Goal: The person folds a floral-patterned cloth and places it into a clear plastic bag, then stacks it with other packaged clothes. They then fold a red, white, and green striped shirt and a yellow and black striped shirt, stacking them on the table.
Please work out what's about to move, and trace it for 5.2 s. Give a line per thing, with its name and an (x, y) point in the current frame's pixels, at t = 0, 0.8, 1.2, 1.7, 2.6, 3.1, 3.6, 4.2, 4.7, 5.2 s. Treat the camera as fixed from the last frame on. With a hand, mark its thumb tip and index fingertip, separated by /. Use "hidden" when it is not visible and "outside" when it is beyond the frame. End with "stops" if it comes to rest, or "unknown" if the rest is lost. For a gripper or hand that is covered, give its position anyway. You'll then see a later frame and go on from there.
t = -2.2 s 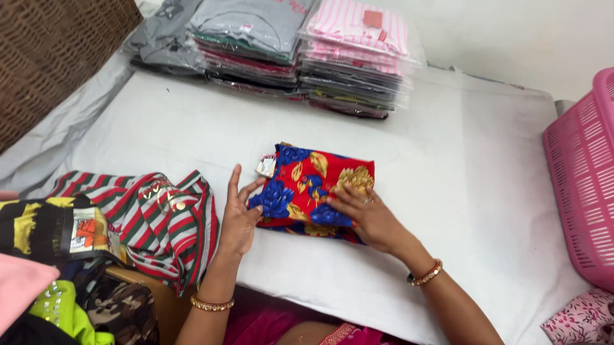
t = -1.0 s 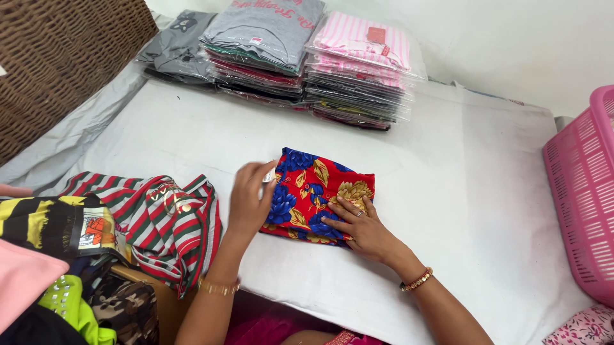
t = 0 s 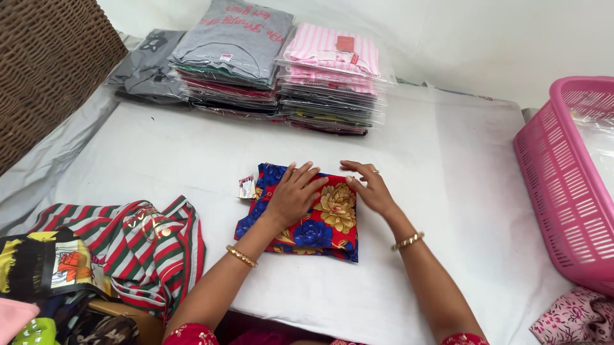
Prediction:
red floral cloth: (301, 211) (304, 210) (302, 215) (300, 213) (349, 208) (348, 208) (346, 203) (345, 206) (353, 209) (353, 209)
left hand: (316, 192)/(323, 180) (322, 204)/(318, 174) (301, 187)/(302, 168) (249, 195)/(247, 180) (303, 206)/(299, 186) (344, 179)/(339, 155) (338, 199)/(339, 174) (310, 225)/(307, 191) (329, 203)/(328, 183) (360, 199)/(361, 171)
right hand: (346, 177)/(342, 163) (328, 275)/(311, 230) (331, 220)/(331, 199) (338, 195)/(348, 158) (401, 172)/(390, 152) (356, 182)/(361, 160) (367, 191)/(375, 165) (390, 240)/(381, 233) (385, 225)/(382, 215) (499, 177)/(502, 164)

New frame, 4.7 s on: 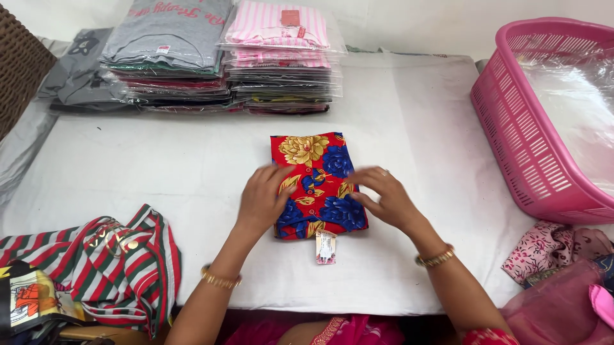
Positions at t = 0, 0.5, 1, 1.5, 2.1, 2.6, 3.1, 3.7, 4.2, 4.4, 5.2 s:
red floral cloth: (316, 186) (316, 186) (316, 186) (316, 186) (316, 186) (316, 186) (316, 186) (316, 186) (323, 186) (352, 183) (385, 136)
clear plastic bag: hidden hidden hidden hidden (604, 119) (361, 110) (339, 203) (287, 173) (256, 173) (270, 172) (329, 206)
left hand: (295, 186)/(290, 166) (328, 176)/(325, 148) (327, 178)/(324, 151) (325, 182)/(322, 154) (326, 181)/(324, 155) (296, 148)/(306, 138) (268, 137)/(287, 130) (237, 159)/(240, 136) (204, 160)/(189, 139) (227, 159)/(212, 130) (287, 146)/(305, 138)
right hand: (354, 198)/(350, 188) (453, 131)/(455, 117) (592, 167)/(598, 156) (566, 168)/(571, 151) outside (384, 206)/(389, 219) (415, 155)/(414, 158) (361, 168)/(361, 148) (336, 184)/(347, 144) (372, 177)/(367, 140) (419, 150)/(434, 117)

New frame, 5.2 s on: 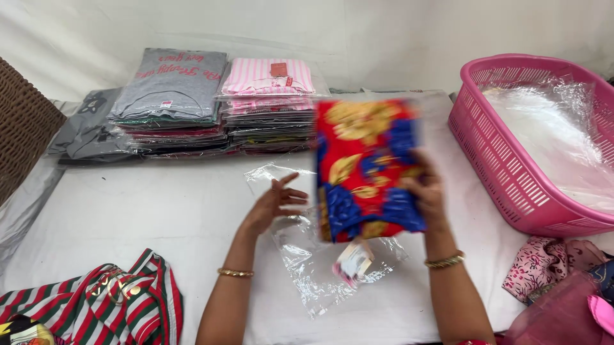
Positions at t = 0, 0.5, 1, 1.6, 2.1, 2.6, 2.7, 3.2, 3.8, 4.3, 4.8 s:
red floral cloth: (369, 170) (337, 206) (336, 202) (379, 170) (381, 163) (376, 167) (376, 166) (405, 177) (412, 287) (418, 278) (421, 281)
clear plastic bag: (321, 240) (317, 233) (317, 233) (320, 214) (319, 212) (320, 216) (320, 215) (312, 210) (313, 203) stops
left hand: (279, 183)/(297, 175) (314, 212)/(290, 175) (316, 203)/(315, 184) (351, 262)/(360, 251) (352, 249)/(361, 247) (337, 286)/(366, 264) (341, 273)/(359, 257) (340, 233)/(345, 230) (343, 229)/(342, 230) (354, 235)/(356, 224) (341, 236)/(359, 233)
right hand: (403, 181)/(414, 151) (362, 203)/(355, 183) (353, 212)/(342, 189) (396, 186)/(392, 165) (398, 181)/(395, 159) (395, 181)/(391, 161) (395, 181)/(390, 160) (433, 207)/(436, 188) (447, 297)/(418, 275) (442, 285)/(417, 266) (448, 288)/(422, 269)

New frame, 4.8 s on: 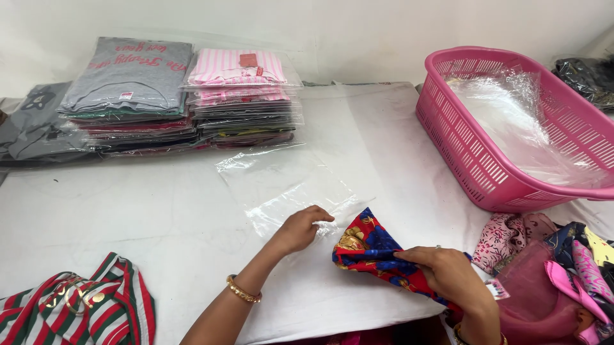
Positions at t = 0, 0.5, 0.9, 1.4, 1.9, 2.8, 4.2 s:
red floral cloth: (395, 261) (374, 251) (379, 257) (389, 232) (355, 226) (344, 216) (310, 189)
clear plastic bag: (290, 194) (288, 194) (293, 193) (322, 184) (337, 204) (333, 205) (327, 206)
left hand: (317, 227)/(333, 222) (318, 230)/(333, 208) (324, 233)/(350, 211) (349, 250)/(379, 222) (386, 269)/(421, 240) (327, 227)/(326, 203) (326, 270)/(340, 262)
right hand: (420, 265)/(395, 249) (400, 261)/(375, 247) (398, 268)/(376, 246) (408, 246)/(394, 230) (375, 246)/(367, 221) (354, 284)/(346, 233) (307, 235)/(296, 214)

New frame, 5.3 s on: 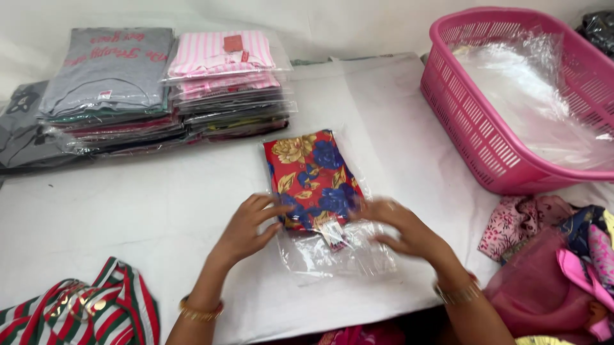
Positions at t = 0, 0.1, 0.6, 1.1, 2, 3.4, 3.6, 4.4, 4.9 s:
red floral cloth: (313, 182) (308, 180) (310, 189) (310, 189) (316, 178) (316, 203) (322, 203) outside (236, 55)
clear plastic bag: (323, 201) (316, 198) (317, 209) (317, 209) (321, 197) (318, 207) (323, 205) outside (238, 56)
left hand: (280, 228)/(289, 213) (282, 225)/(307, 206) (302, 187)/(295, 160) (304, 192)/(298, 166) (278, 233)/(281, 215) (283, 230)/(261, 208) (292, 231)/(269, 195) (201, 30)/outside (211, 58)/(212, 40)
right hand: (368, 239)/(354, 215) (349, 225)/(334, 203) (304, 185)/(300, 153) (309, 183)/(306, 158) (379, 208)/(373, 187) (363, 233)/(374, 203) (367, 231)/(376, 203) (293, 37)/(293, 14) (280, 71)/(282, 63)

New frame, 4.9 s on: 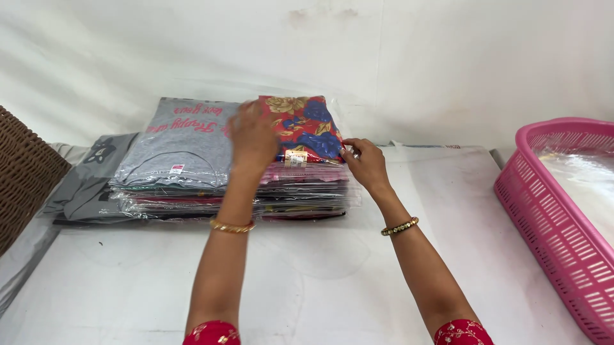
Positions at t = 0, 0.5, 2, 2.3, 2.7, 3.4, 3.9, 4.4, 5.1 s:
packaged dark grey printed garments: (88, 180) (88, 180) (88, 180) (88, 180) (88, 180) (88, 180) (82, 176) (81, 167) (46, 84)
left hand: (275, 134)/(279, 117) (321, 140)/(309, 119) unknown
right hand: (342, 151)/(344, 143) (362, 172)/(360, 172) (356, 176)/(348, 180) (356, 177)/(348, 180) (353, 144)/(354, 136) (272, 157)/(270, 136) stops

